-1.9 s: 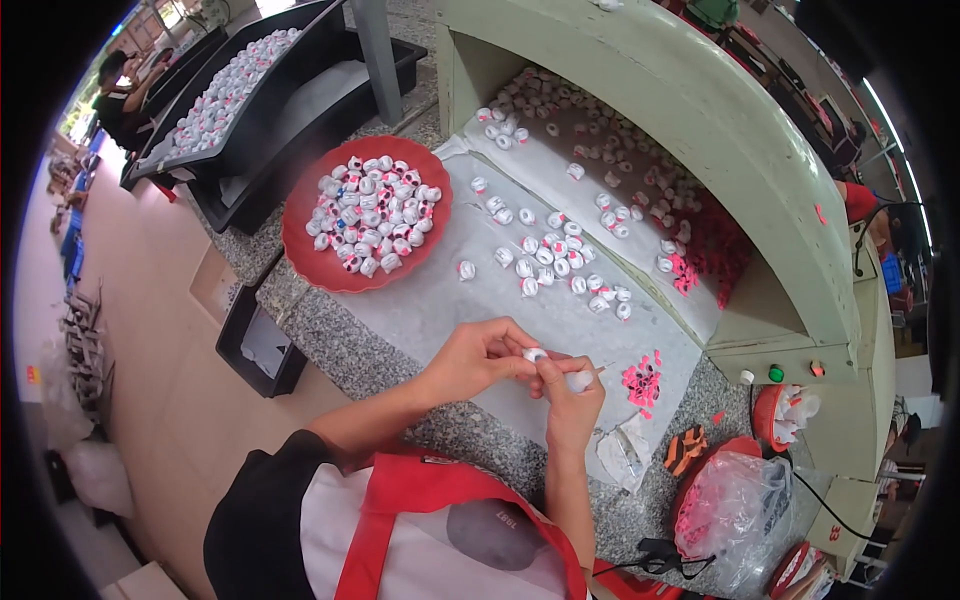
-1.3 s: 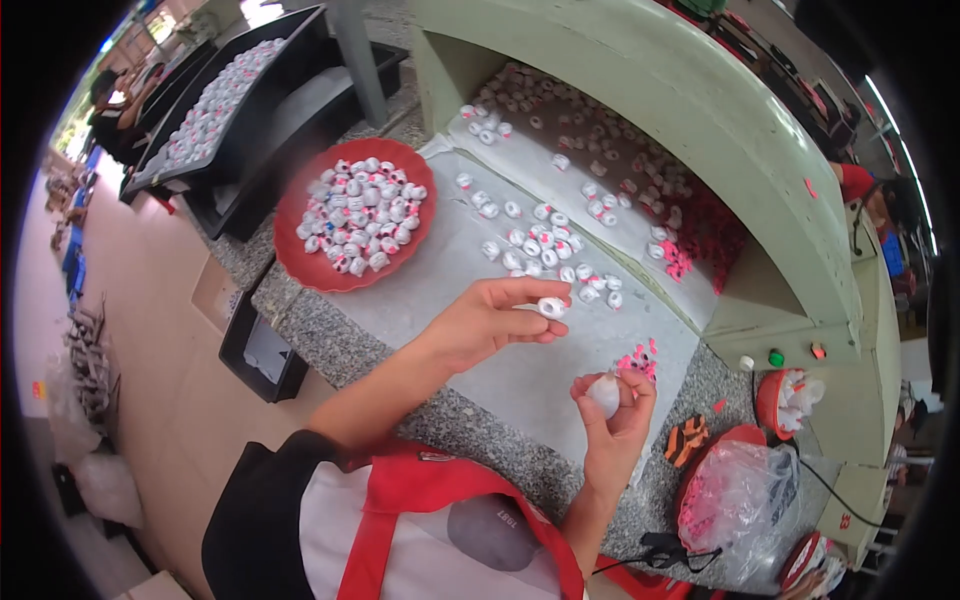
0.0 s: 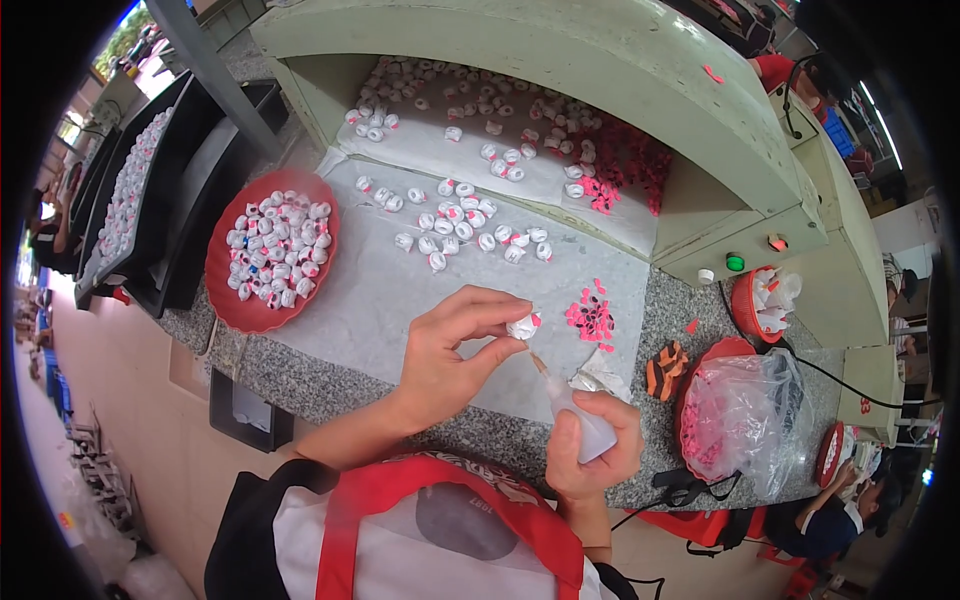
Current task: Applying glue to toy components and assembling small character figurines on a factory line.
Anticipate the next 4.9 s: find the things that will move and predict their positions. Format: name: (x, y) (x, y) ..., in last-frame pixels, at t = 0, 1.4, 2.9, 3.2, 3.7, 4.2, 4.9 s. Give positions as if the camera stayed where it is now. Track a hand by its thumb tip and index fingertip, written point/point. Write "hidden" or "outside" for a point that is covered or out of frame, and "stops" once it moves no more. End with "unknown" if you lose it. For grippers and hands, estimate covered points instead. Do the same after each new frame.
translucent glue bottle: (582, 424) (605, 389) (583, 375) (579, 374) (662, 380) (665, 398) (585, 371)
orange and black striped cloth: (666, 371) (666, 371) (666, 371) (666, 371) (652, 352) (622, 376) (676, 354)
white figurine head: (522, 325) (518, 322) (533, 346) (529, 338) (572, 368) (491, 307) hidden
white figurine head: (437, 261) (437, 261) (437, 261) (437, 261) (437, 261) (437, 261) (487, 284)
small pink and black toy piece: hidden hidden (540, 351) (532, 344) (572, 372) (496, 311) hidden
left hand: (512, 343)/(524, 307) (504, 342)/(509, 301) (520, 357)/(535, 329) (514, 339)/(528, 316) (557, 362)/(572, 354) (476, 308)/(491, 294) (471, 285)/(478, 269)
right hand: (564, 411)/(587, 394) (598, 391)/(613, 378) (541, 362)/(549, 344) (539, 358)/(546, 346) (649, 366)/(655, 365) (625, 389)/(641, 378) (574, 371)/(603, 337)

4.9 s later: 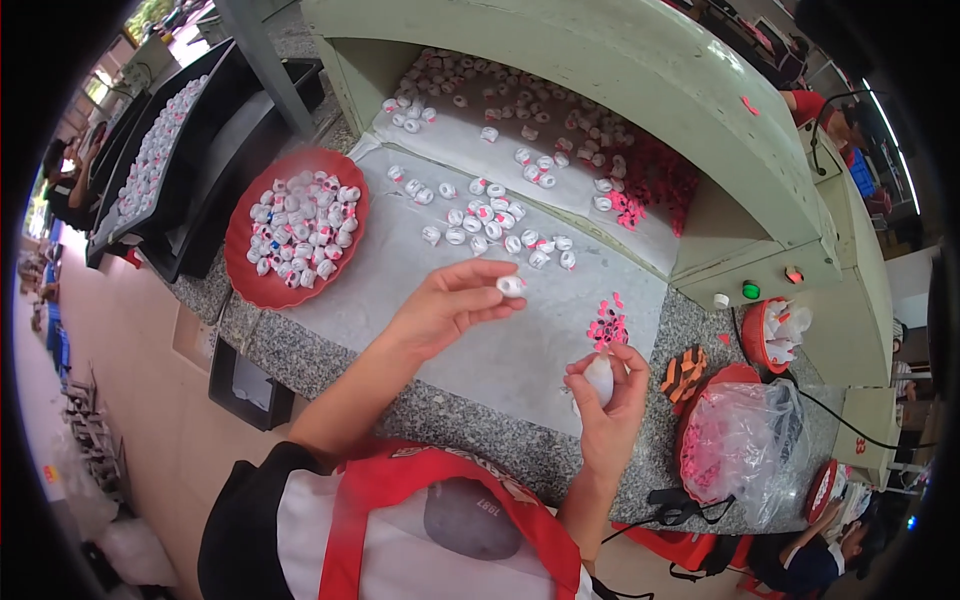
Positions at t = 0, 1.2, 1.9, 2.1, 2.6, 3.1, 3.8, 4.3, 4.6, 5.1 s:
translucent glue bottle: (597, 379) (603, 430) (605, 435) (610, 428) (621, 414) (607, 305) (599, 365) (596, 369) (598, 377) (598, 383)
white figurine head: (510, 285) (555, 337) (549, 336) (547, 334) (544, 332) (534, 331) (534, 317) (542, 341) (547, 346) (547, 355)
left hand: (494, 284)/(501, 269) (546, 354)/(557, 316) (537, 355)/(546, 315) (535, 354)/(543, 314) (533, 351)/(543, 313) (526, 350)/(534, 317) (529, 336)/(535, 302) (526, 358)/(544, 322) (534, 355)/(551, 327) (532, 364)/(543, 327)
right hand: (586, 379)/(618, 348) (584, 416)/(604, 404) (585, 413)/(613, 406) unknown

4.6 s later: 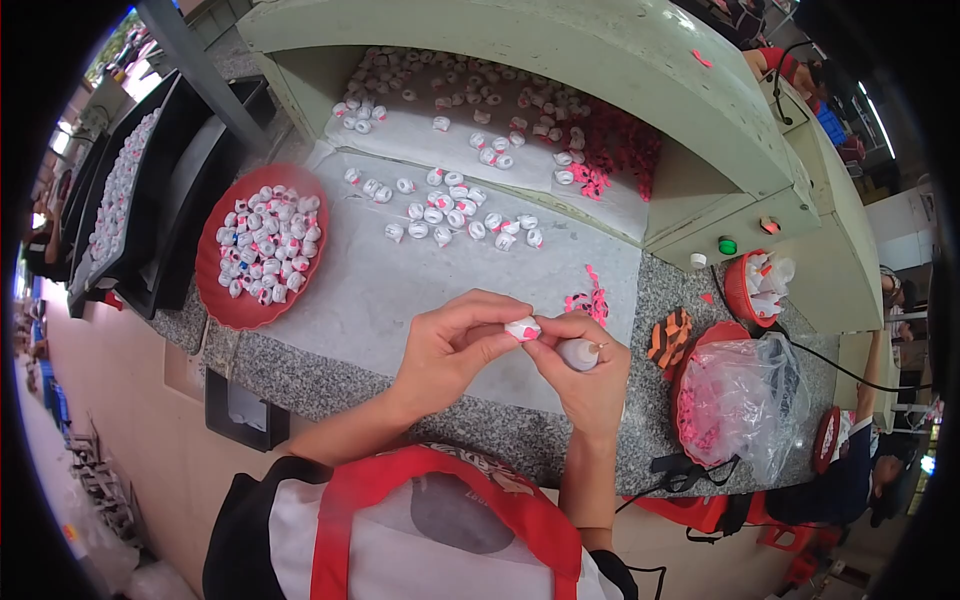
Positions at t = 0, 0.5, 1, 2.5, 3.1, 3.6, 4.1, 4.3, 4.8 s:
translucent glue bottle: (579, 354) (579, 360) (661, 347) (596, 399) (589, 398) (577, 385) (563, 371) (589, 376) (601, 371)
white figurine head: (522, 328) (523, 337) (540, 339) (539, 369) (538, 352) (511, 341) hidden hidden hidden
white figurine head: (394, 232) (394, 232) (394, 232) (394, 232) (394, 232) (394, 232) (394, 232) (390, 229) (527, 309)
small pink and black toy piece: (530, 333) (526, 336) (539, 342) hidden (545, 358) (518, 347) hidden hidden hidden
left hand: (509, 339)/(523, 309) (508, 348)/(516, 310) (529, 353)/(545, 326) (536, 385)/(538, 351) (521, 362)/(531, 334) (483, 337)/(492, 313) (367, 238)/(368, 214) (403, 241)/(405, 220) (512, 317)/(530, 294)
right hand: (529, 344)/(539, 320) (527, 350)/(549, 330) (645, 339)/(659, 333) (542, 389)/(559, 367) (543, 379)/(564, 352) (536, 365)/(543, 346) (529, 357)/(531, 342) (548, 365)/(563, 343) (598, 375)/(617, 348)

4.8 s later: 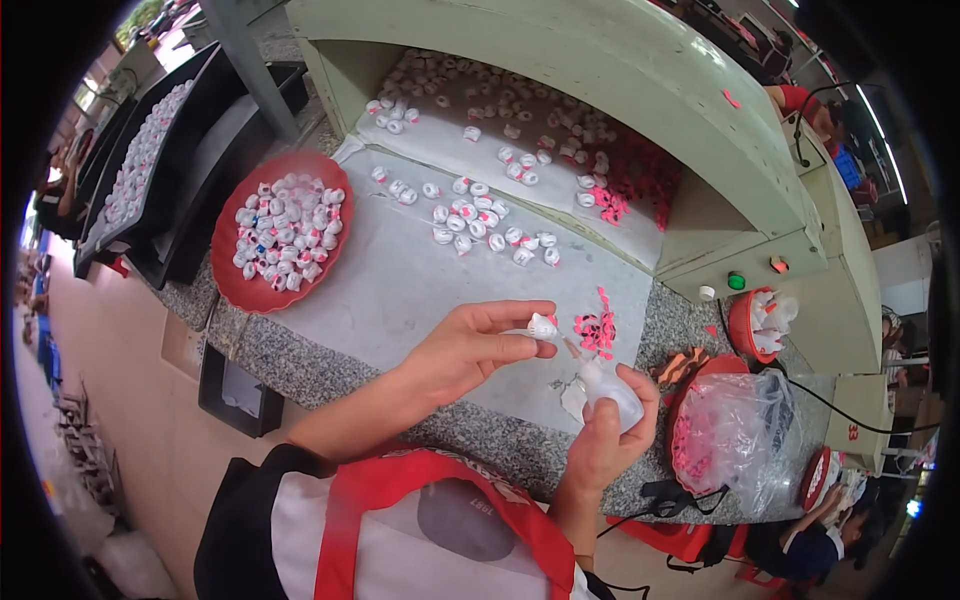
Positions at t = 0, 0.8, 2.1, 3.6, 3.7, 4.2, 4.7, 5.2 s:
translucent glue bottle: (607, 391) (591, 431) (593, 439) (586, 374) (585, 374) (580, 389) (578, 382) (580, 398)
white figurine head: (542, 325) (536, 340) (537, 343) (529, 333) (532, 339) (537, 352) (531, 346) (537, 353)
left hand: (527, 331)/(546, 310) (528, 360)/(540, 321) (525, 361)/(536, 322) (522, 351)/(531, 320) (524, 354)/(535, 322) (525, 364)/(541, 335) (518, 350)/(532, 330) (520, 346)/(536, 335)
right hand: (604, 395)/(625, 371) (573, 422)/(600, 403) (574, 427)/(601, 410) (552, 355)/(559, 347) (547, 357)/(555, 350) (542, 369)/(554, 354) (538, 367)/(550, 351) (548, 376)/(574, 357)

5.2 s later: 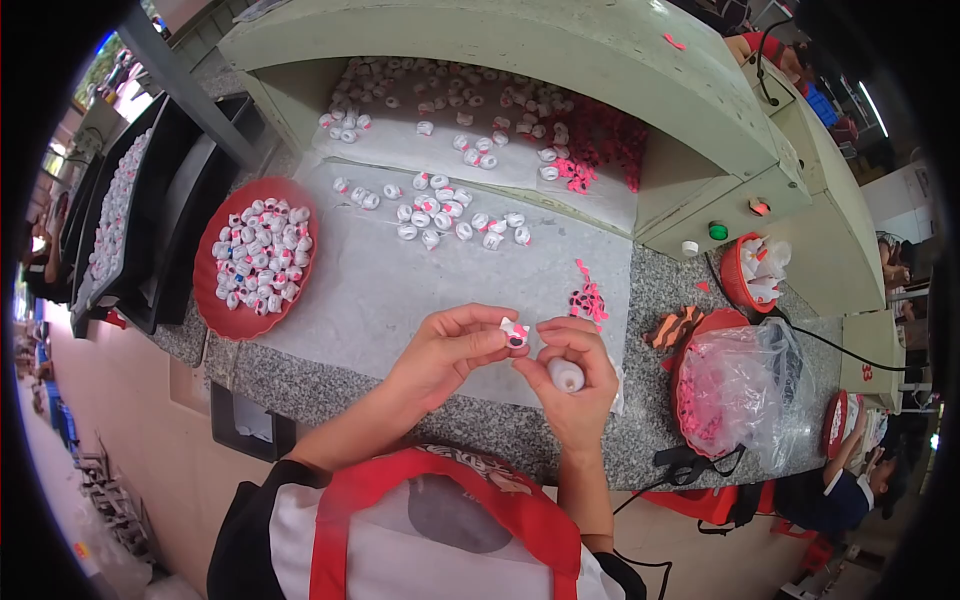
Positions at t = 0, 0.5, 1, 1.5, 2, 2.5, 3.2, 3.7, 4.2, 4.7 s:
translucent glue bottle: (566, 375) (659, 334) (661, 374) (574, 402) (624, 394) (599, 396) (586, 393) (645, 347) (582, 352) (574, 422)
orange and black striped cloth: (675, 327) (687, 315) (602, 351) (546, 375) (558, 388) (540, 382) (539, 372) (672, 316) stops
white figurine head: (514, 334) (528, 334) (539, 347) (537, 359) (541, 357) (540, 364) (534, 369) hidden hidden hidden
white figurine head: (406, 231) (406, 231) (406, 231) (406, 231) (406, 231) (406, 231) (406, 231) (406, 231) (495, 310) (507, 328)
small pink and black toy piece: (516, 340) (530, 340) (543, 352) (543, 357) (543, 363) (548, 372) hidden hidden hidden hidden
left hand: (494, 330)/(512, 316) (509, 331)/(527, 315) (522, 341)/(541, 332) (524, 350)/(551, 355) (526, 357)/(548, 337) (526, 368)/(541, 346) (525, 379)/(540, 356) (338, 239)/(336, 219) (484, 321)/(501, 280) (500, 348)/(501, 304)
right hand: (530, 356)/(553, 333) (649, 332)/(663, 333) (624, 353)/(631, 347) (534, 381)/(553, 363) (573, 374)/(582, 368) (551, 381)/(560, 368) (551, 382)/(558, 372) (626, 330)/(643, 318) (571, 368)/(591, 333) (556, 418)/(582, 391)

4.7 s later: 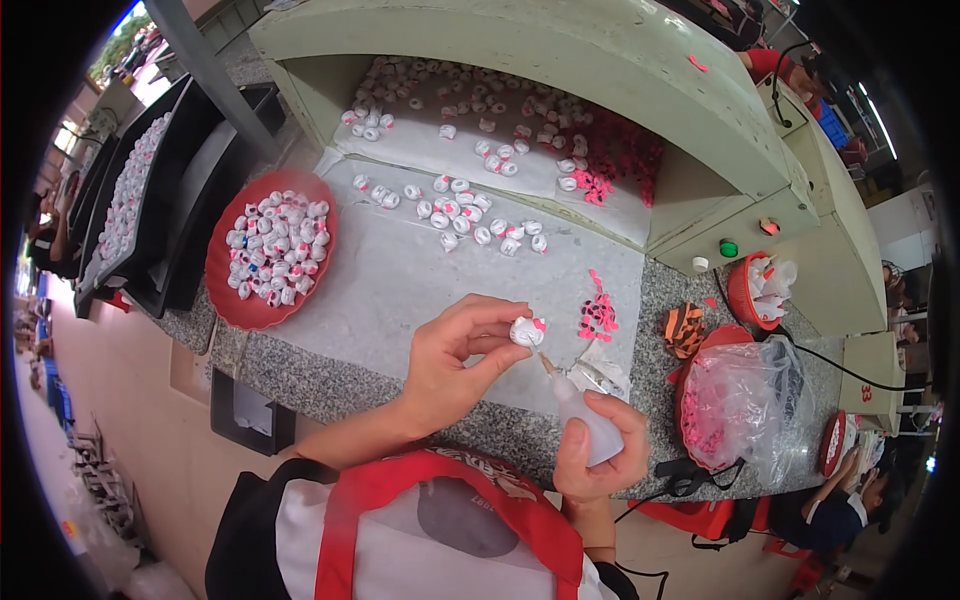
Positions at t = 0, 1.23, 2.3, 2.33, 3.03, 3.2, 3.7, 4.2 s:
translucent glue bottle: (588, 426) (585, 424) (591, 436) (591, 436) (595, 339) (597, 341) (608, 379) (591, 377)
small pink and black toy piece: hidden hidden hidden hidden hidden hidden (571, 354) (535, 353)
left hand: (518, 351)/(522, 308) (514, 349)/(524, 314) (515, 352)/(524, 312) (515, 352)/(524, 313) (503, 348)/(510, 315) (509, 352)/(516, 318) (518, 351)/(525, 321) (520, 363)/(532, 331)
right hand: (570, 421)/(596, 396) (566, 417)/(584, 396) (572, 425)/(599, 403) (571, 425)/(597, 403) (582, 336)/(603, 329) (581, 341)/(598, 338) (568, 364)/(574, 352) (546, 360)/(554, 353)

